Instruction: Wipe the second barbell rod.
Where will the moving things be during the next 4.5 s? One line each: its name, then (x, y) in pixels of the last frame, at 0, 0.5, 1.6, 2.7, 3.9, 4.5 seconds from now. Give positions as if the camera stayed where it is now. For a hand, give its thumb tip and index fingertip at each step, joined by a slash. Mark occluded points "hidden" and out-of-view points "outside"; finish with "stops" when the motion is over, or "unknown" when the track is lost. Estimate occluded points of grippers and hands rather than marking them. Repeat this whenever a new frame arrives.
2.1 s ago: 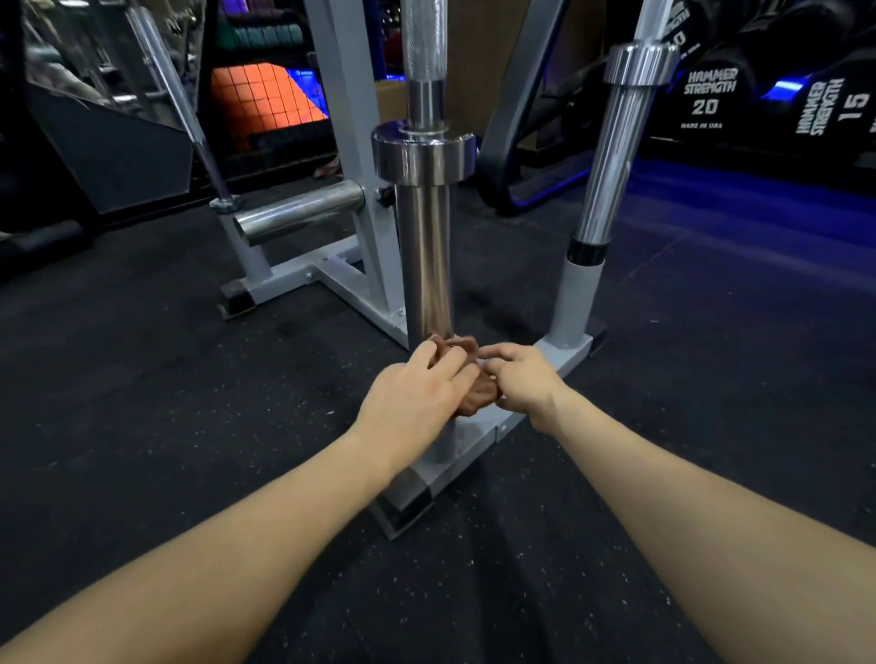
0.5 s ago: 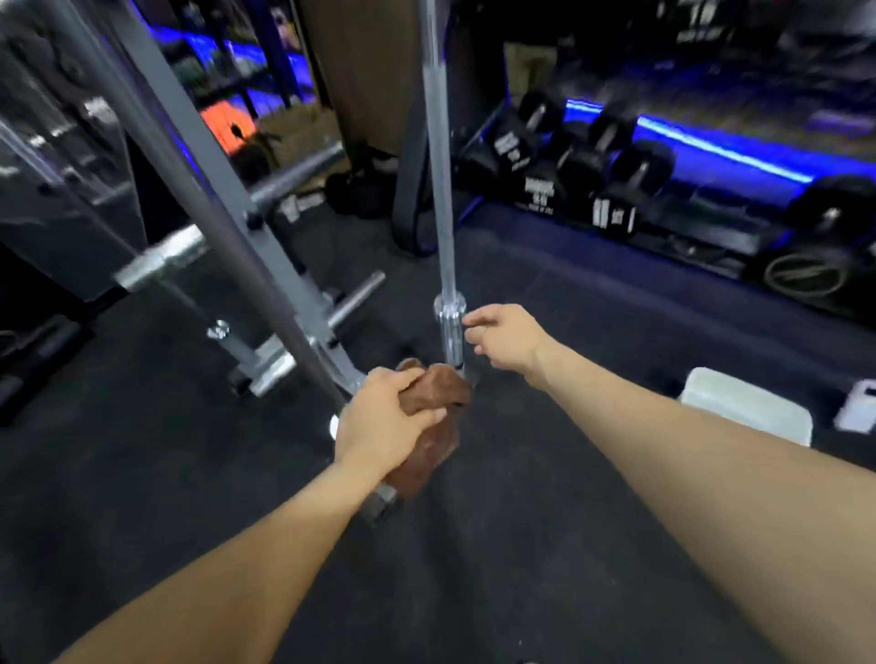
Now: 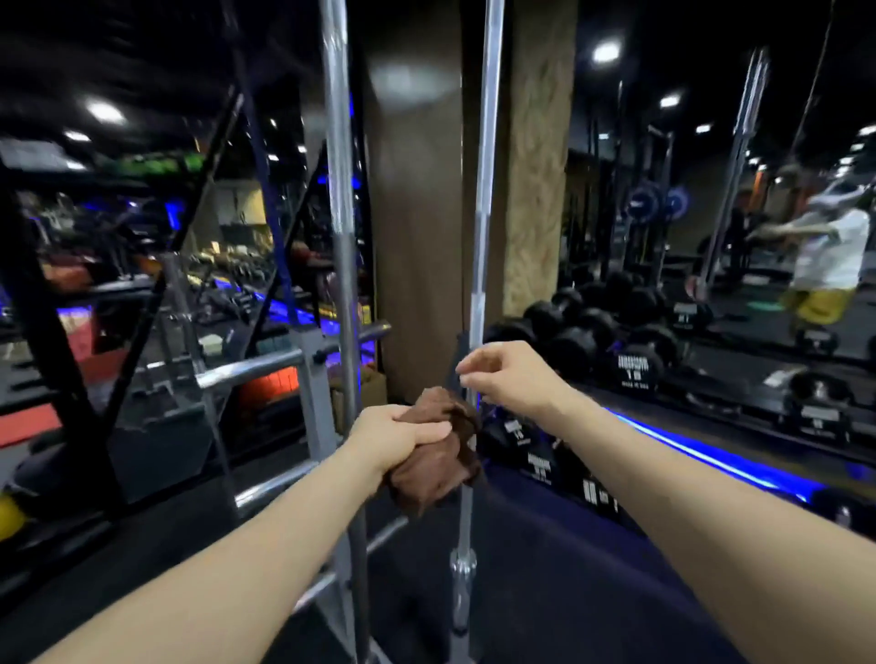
brown cleaning cloth: (438, 455) (431, 275) (541, 38) outside outside outside
left hand: (447, 438)/(438, 430) (477, 256)/(443, 209) (544, 3)/(526, 9) outside outside outside
right hand: (462, 383)/(456, 378) (446, 211)/(433, 177) (568, 16)/(567, 34) outside outside outside

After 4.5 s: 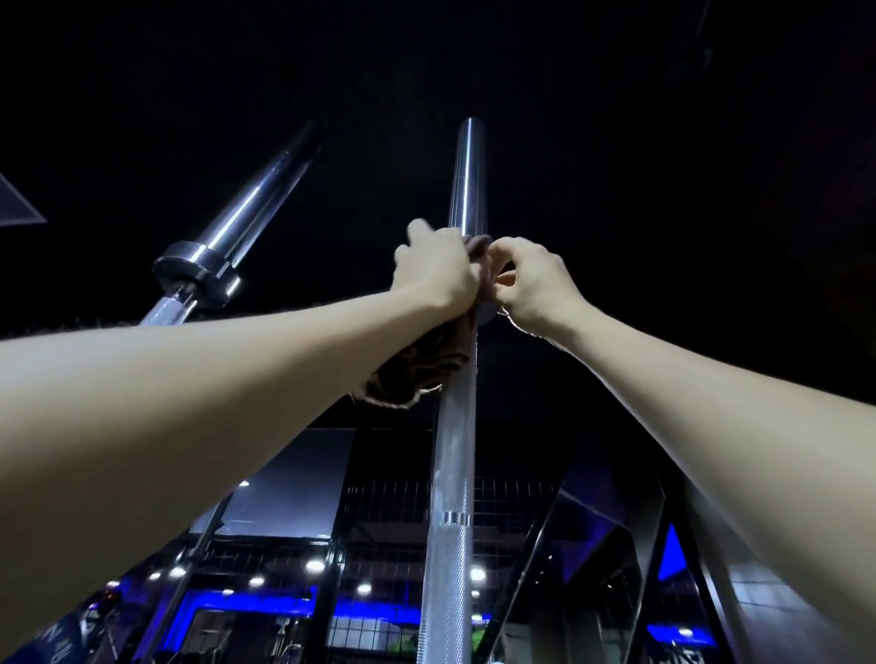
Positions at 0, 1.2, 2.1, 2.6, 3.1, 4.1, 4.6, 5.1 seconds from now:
brown cleaning cloth: (433, 342) (441, 341) (424, 376) (425, 361) (430, 372) (438, 355) (448, 373) (449, 398)
left hand: (482, 251)/(461, 253) (492, 244)/(472, 247) (436, 285)/(437, 307) (455, 261)/(441, 279) (446, 278)/(439, 303) (473, 266)/(464, 269) (511, 309)/(476, 292) (487, 320)/(494, 299)
right hand: (479, 285)/(479, 274) (491, 294)/(496, 281) (473, 284)/(494, 279) (472, 291)/(487, 286) (488, 305)/(493, 321) (506, 336)/(481, 326) (516, 340)/(475, 325) (531, 344)/(497, 335)

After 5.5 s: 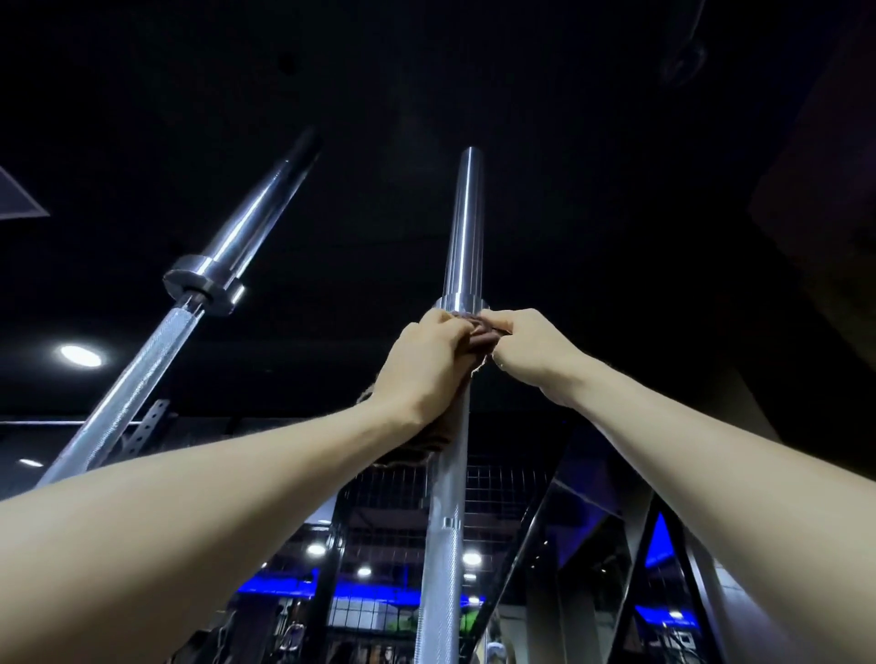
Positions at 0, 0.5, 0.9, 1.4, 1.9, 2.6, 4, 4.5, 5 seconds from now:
brown cleaning cloth: (446, 387) (427, 421) (446, 404) (445, 382) (382, 405) (393, 390) (429, 377) (475, 390) (495, 390)
left hand: (488, 339)/(487, 321) (470, 348)/(459, 336) (501, 348)/(487, 334) (464, 334)/(452, 328) (398, 337)/(395, 336) (392, 295)/(396, 304) (426, 427)/(422, 417) (431, 426)/(441, 428) (451, 428)/(453, 434)
right hand: (501, 355)/(467, 334) (499, 366)/(465, 351) (508, 371)/(465, 348) (509, 371)/(461, 346) (481, 371)/(452, 359) (363, 315)/(368, 297) (380, 369)/(384, 348) (428, 331)/(428, 325) (436, 332)/(452, 327)

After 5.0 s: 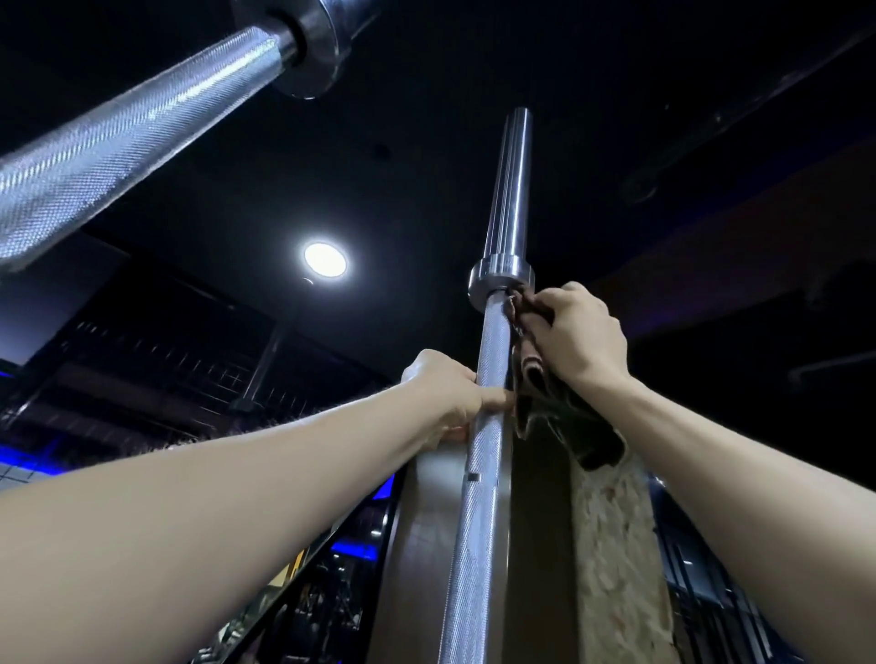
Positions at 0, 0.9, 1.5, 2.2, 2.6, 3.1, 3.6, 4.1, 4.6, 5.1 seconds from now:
brown cleaning cloth: (550, 383) (599, 380) (530, 445) (505, 382) (498, 433) (483, 503) (474, 521) (469, 521) (485, 498) (476, 470)
left hand: (523, 403)/(501, 403) (538, 410)/(515, 408) (498, 476)/(500, 463) (473, 469)/(483, 456) (457, 517)/(464, 516) (449, 617)/(461, 576) (447, 613)/(454, 566) (438, 614)/(443, 567) stops
right hand: (528, 304)/(531, 304) (555, 313)/(548, 310) (473, 376)/(458, 356) (455, 327)/(444, 317) (437, 368)/(420, 353) (425, 428)/(424, 423) (420, 434)/(433, 427) (408, 449)/(427, 448) (406, 444)/(418, 431) (418, 416)/(431, 402)

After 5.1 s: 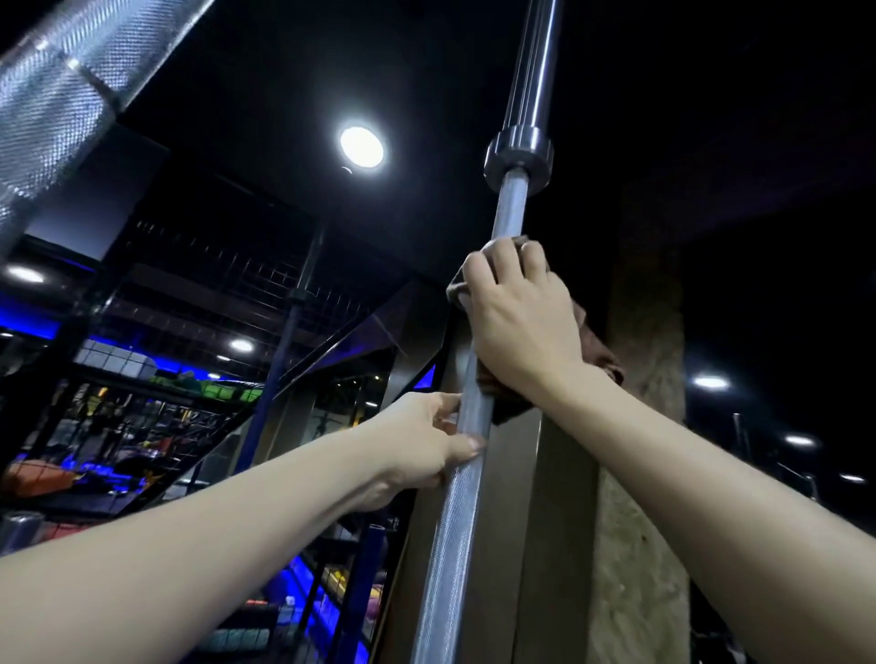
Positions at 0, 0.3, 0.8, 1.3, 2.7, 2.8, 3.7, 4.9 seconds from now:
brown cleaning cloth: (527, 335) (541, 268) (508, 313) (500, 264) (503, 235) (504, 233) (508, 278) (509, 240)
left hand: (485, 443)/(492, 415) (489, 445)/(493, 433) (496, 442)/(484, 413) (485, 438)/(480, 413) (486, 437)/(484, 427) stops
right hand: (472, 285)/(486, 273) (496, 243)/(503, 213) (481, 301)/(497, 240) (461, 299)/(469, 255) unknown

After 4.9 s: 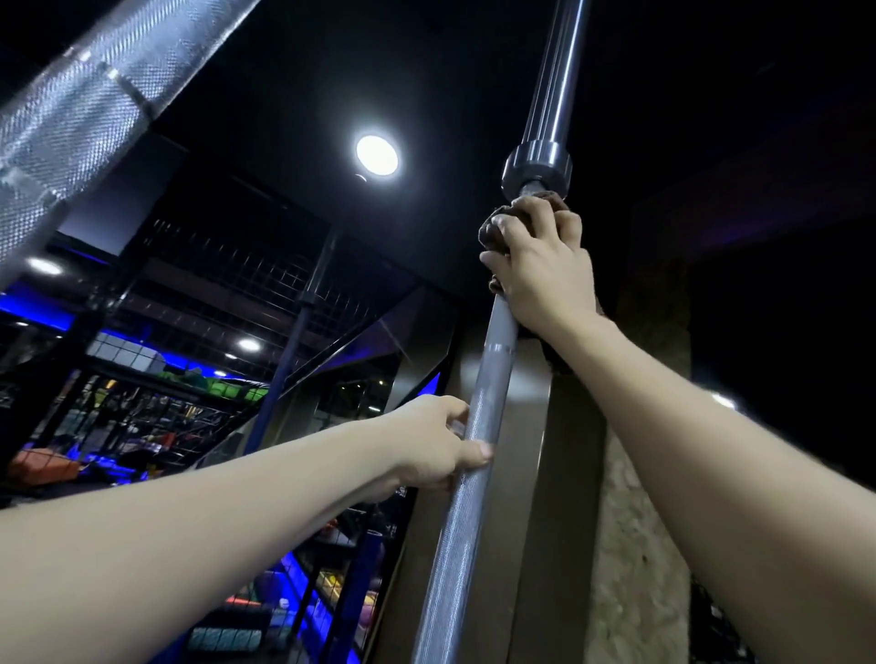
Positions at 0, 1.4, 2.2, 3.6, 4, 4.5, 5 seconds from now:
brown cleaning cloth: (517, 253) (509, 324) (514, 320) (599, 348) (598, 289) (605, 259) (513, 255)
left hand: (492, 448)/(488, 432) (492, 447)/(490, 437) (485, 448)/(482, 436) (598, 284)/(594, 263) (554, 282)/(602, 252) (518, 312)/(532, 272) (531, 409)/(516, 356)
right hand: (482, 251)/(496, 226) (468, 318)/(488, 272) (466, 323)/(484, 272) (570, 373)/(632, 219) (581, 282)/(611, 211) (633, 203)/(628, 174) (496, 292)/(500, 244)

